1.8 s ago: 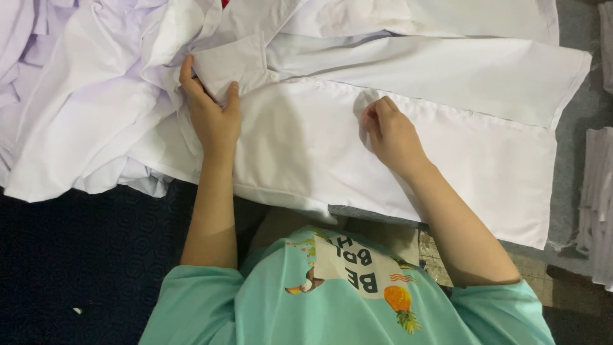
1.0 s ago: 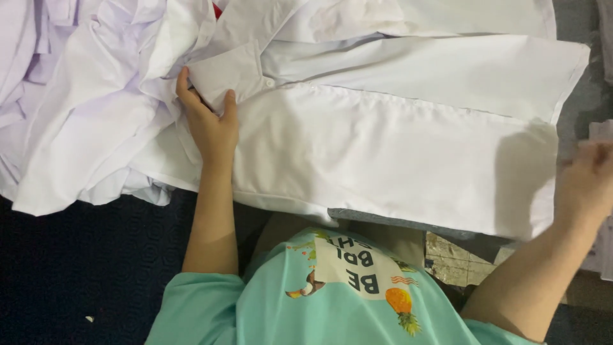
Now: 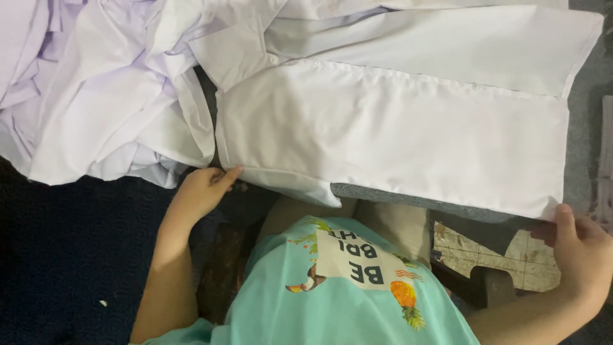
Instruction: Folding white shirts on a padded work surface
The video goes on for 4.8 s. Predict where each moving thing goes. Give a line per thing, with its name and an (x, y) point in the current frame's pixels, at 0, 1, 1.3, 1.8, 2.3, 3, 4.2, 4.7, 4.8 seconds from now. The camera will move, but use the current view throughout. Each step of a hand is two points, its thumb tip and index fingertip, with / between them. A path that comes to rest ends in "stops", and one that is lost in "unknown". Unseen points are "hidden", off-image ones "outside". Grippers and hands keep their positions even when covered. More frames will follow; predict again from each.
white short-sleeved shirt with pocket crest: (388, 79) (391, 78) (392, 80) (411, 73) (393, 76) (412, 64) (399, 97) (395, 91) (394, 91)
left hand: (241, 169)/(222, 197) (246, 198)/(249, 201) (248, 211)/(250, 216) (262, 35)/(255, 11) outside (220, 20)/(224, 8) outside outside outside
right hand: (567, 207)/(552, 229) (548, 208)/(565, 207) (542, 211)/(560, 208) (604, 111)/(607, 112) outside outside (577, 10)/(591, 21) outside outside

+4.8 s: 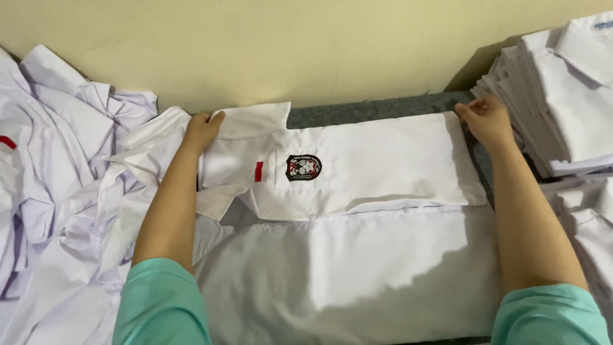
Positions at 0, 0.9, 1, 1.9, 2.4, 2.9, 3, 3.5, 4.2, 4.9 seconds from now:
white short-sleeved shirt with pocket crest: (340, 216) (339, 213) (339, 213) (329, 214) (331, 209) (329, 210) (330, 211) (332, 210) (331, 210) (324, 210)
left hand: (222, 113)/(215, 131) (222, 122)/(211, 105) (226, 122)/(216, 104) (386, 210)/(383, 188) (367, 206)/(376, 199) (364, 209)/(390, 195) (369, 207)/(389, 192) (376, 206)/(389, 193) (370, 208)/(390, 197) (400, 202)/(414, 191)
right hand: (456, 106)/(465, 112) (437, 115)/(449, 103) (438, 115)/(448, 104) (459, 160)/(454, 163) (474, 134)/(475, 143) (460, 153)/(464, 157) (464, 143)/(465, 146) (457, 200)/(465, 181) (485, 189)/(478, 181) (483, 182)/(481, 175)

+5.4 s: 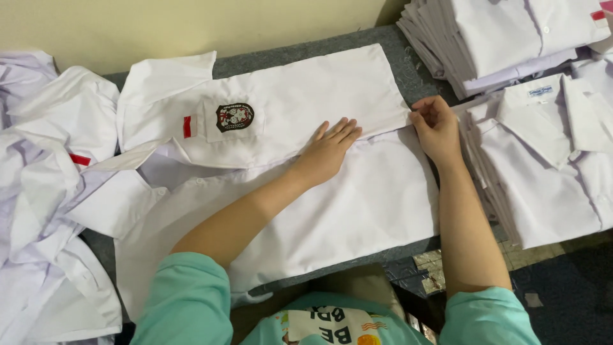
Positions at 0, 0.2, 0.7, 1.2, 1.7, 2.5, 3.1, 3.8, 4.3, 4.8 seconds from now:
white short-sleeved shirt with pocket crest: (273, 165) (269, 165) (286, 154) (271, 166) (281, 159) (284, 156) (278, 160) (281, 157) (288, 157) (293, 155)
crumpled white shirt with red patch: (40, 206) (40, 206) (40, 206) (40, 206) (40, 206) (40, 206) (9, 226) (15, 222) stops
left hand: (343, 148)/(358, 132) (335, 157)/(342, 138) (163, 188)/(168, 194) (125, 168)/(160, 176) (138, 155)/(153, 160) (113, 173)/(116, 185) (67, 152)/(48, 154) (131, 186)/(121, 172) (143, 149)/(133, 162) (151, 151)/(123, 130)
right hand: (413, 114)/(415, 107) (414, 115)/(416, 108) (420, 114)/(415, 107) (277, 148)/(271, 138) (218, 172)/(201, 167) (222, 172)/(210, 172) (224, 176)/(210, 169) (215, 178)/(207, 171) (214, 178)/(207, 171) (212, 176)/(205, 163)

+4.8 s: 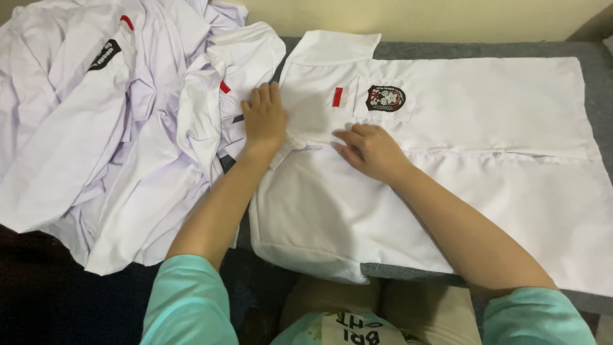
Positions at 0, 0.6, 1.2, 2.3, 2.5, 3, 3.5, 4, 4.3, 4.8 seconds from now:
white short-sleeved shirt with pocket crest: (417, 153) (415, 152) (415, 152) (415, 152) (413, 154) (411, 160) (407, 157) (399, 144) (407, 146) (401, 148)
left hand: (288, 112)/(275, 87) (333, 115)/(302, 87) (326, 83)/(316, 82) (297, 73)/(285, 59) (286, 73)/(281, 72) (279, 68)/(274, 75) (275, 68)/(272, 76) (279, 66)/(276, 73) stops
right hand: (340, 147)/(337, 134) (494, 87)/(517, 75) (495, 75)/(534, 56) (515, 65)/(553, 52) (542, 66)/(563, 66) (565, 71)/(580, 85) (568, 68)/(570, 85) (509, 51)/(522, 47) (365, 79)/(360, 69) (348, 78)/(346, 79)

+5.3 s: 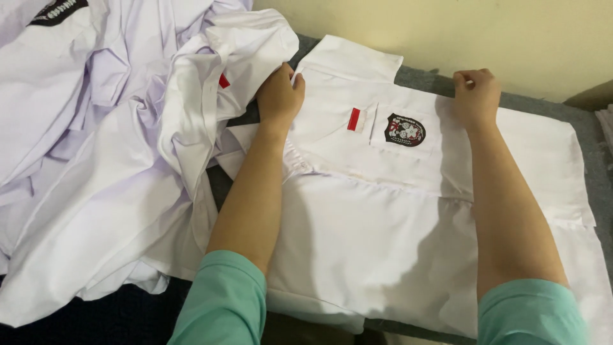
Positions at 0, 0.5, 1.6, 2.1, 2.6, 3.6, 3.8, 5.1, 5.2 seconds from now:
white short-sleeved shirt with pocket crest: (421, 192) (415, 186) (410, 181) (411, 184) (408, 186) (411, 184) (416, 189) stops
left hand: (299, 75)/(291, 82) (305, 76)/(291, 73) (283, 98)/(273, 102) (282, 98)/(272, 105) (283, 97)/(273, 102) (278, 96)/(272, 100) (278, 97)/(271, 100) (302, 119)/(281, 91) (314, 138)/(298, 93)
right hand: (458, 77)/(457, 74) (567, 154)/(583, 160) (580, 181)/(585, 207) (589, 182)/(592, 202) (562, 183)/(591, 189) (582, 270)/(604, 256) (601, 304)/outside (582, 291)/(593, 302) (534, 275)/(544, 280)

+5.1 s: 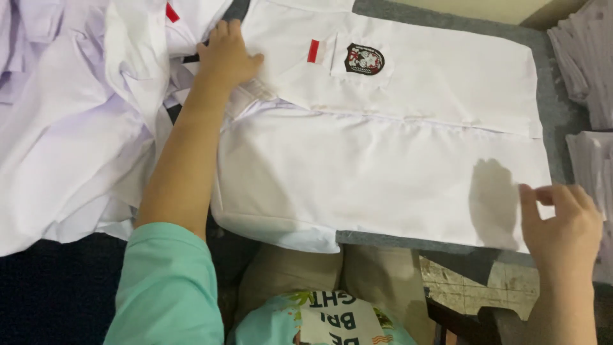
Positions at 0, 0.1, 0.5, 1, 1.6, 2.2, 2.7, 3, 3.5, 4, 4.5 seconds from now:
left hand: (263, 58)/(238, 29) (275, 74)/(255, 27) (253, 97)/(267, 89) (255, 89)/(265, 74) (275, 93)/(273, 80) (274, 97)/(275, 82) (264, 108)/(271, 92) (262, 109)/(270, 94) (262, 99)/(269, 91) (271, 87)/(270, 80) (272, 88)/(272, 81)
right hand: (525, 189)/(534, 198) (482, 177)/(491, 180) (304, 143)/(304, 137) (274, 112)/(281, 105) (272, 105)/(274, 102) (274, 113)/(276, 101) (276, 102)/(278, 93) (276, 101)/(279, 93) (276, 105)/(281, 98) (278, 109)/(281, 105) (280, 107)/(282, 103)

